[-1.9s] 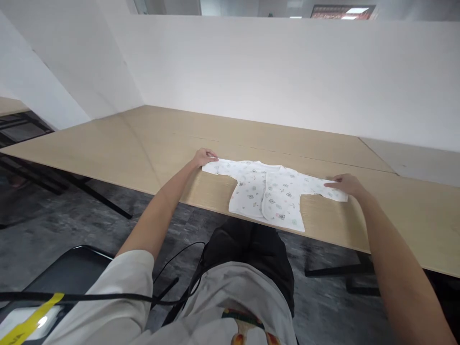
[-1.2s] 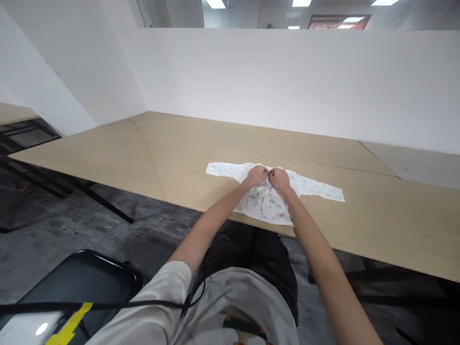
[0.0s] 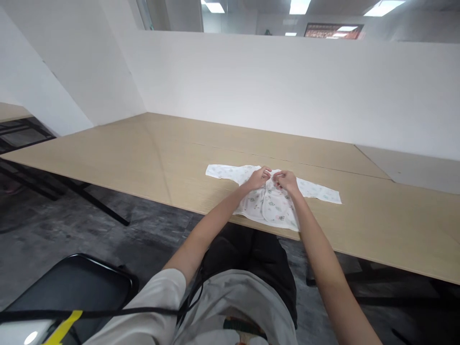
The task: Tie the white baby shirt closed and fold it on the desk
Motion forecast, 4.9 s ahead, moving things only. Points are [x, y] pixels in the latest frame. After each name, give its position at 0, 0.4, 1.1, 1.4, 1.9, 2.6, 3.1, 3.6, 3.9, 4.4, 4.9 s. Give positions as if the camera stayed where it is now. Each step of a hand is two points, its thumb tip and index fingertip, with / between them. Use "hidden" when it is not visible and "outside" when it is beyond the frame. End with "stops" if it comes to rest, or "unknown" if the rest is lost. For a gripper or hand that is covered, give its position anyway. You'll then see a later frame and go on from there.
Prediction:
left hand: [269, 176]/[271, 173] [265, 186]/[269, 177] [269, 183]/[272, 177] [271, 183]/[271, 178] [266, 201]/[272, 187] [270, 197]/[269, 189] [268, 200]/[272, 193] [266, 200]/[270, 192] [264, 199]/[269, 191] [263, 177]/[268, 176] [266, 177]/[268, 176]
right hand: [275, 179]/[273, 177] [270, 187]/[269, 187] [271, 186]/[270, 184] [271, 183]/[275, 188] [269, 202]/[269, 203] [270, 198]/[271, 200] [266, 198]/[273, 200] [266, 200]/[272, 202] [270, 200]/[277, 202] [265, 177]/[268, 179] [273, 179]/[275, 183]

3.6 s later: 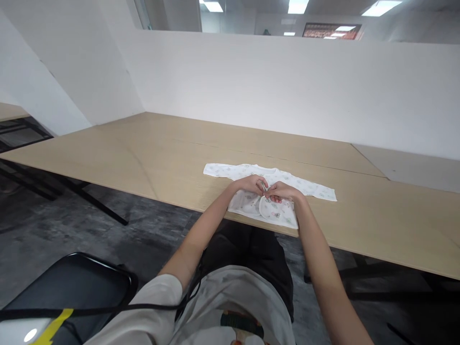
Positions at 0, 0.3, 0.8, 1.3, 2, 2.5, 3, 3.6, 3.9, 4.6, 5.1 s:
left hand: [263, 197]/[267, 189] [261, 197]/[266, 189] [260, 175]/[265, 174] [263, 175]/[266, 175] [266, 174]/[266, 174] [265, 174]/[266, 174] [258, 180]/[262, 182] [263, 184]/[267, 185] [263, 183]/[267, 184] [265, 183]/[267, 178] [259, 182]/[265, 180]
right hand: [263, 197]/[269, 200] [267, 198]/[274, 199] [262, 175]/[265, 177] [270, 177]/[272, 181] [267, 178]/[268, 177] [268, 176]/[271, 177] [264, 178]/[271, 184] [269, 185]/[272, 186] [269, 186]/[271, 187] [267, 185]/[270, 187] [269, 185]/[274, 186]

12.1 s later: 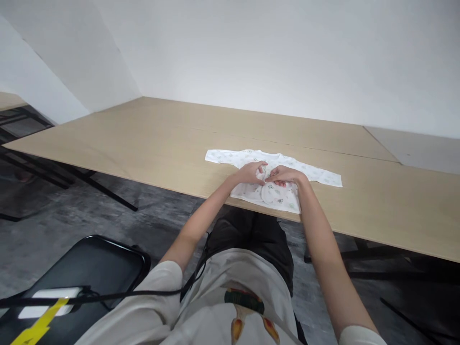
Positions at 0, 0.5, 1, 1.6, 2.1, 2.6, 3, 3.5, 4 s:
white patterned baby shirt: [267, 183] [267, 179] [269, 158] [266, 175] [268, 176] [267, 174] [268, 175] [271, 176] [272, 175]
left hand: [265, 185]/[268, 167] [256, 172]/[257, 167] [235, 130]/[232, 127] [210, 164]/[211, 165] [207, 157]/[206, 154] [210, 164]/[207, 160] [211, 163]/[209, 155] [270, 165]/[273, 157] [263, 187]/[270, 184]
right hand: [263, 184]/[275, 183] [306, 162]/[307, 164] [331, 146]/[333, 147] [338, 194]/[334, 197] unknown

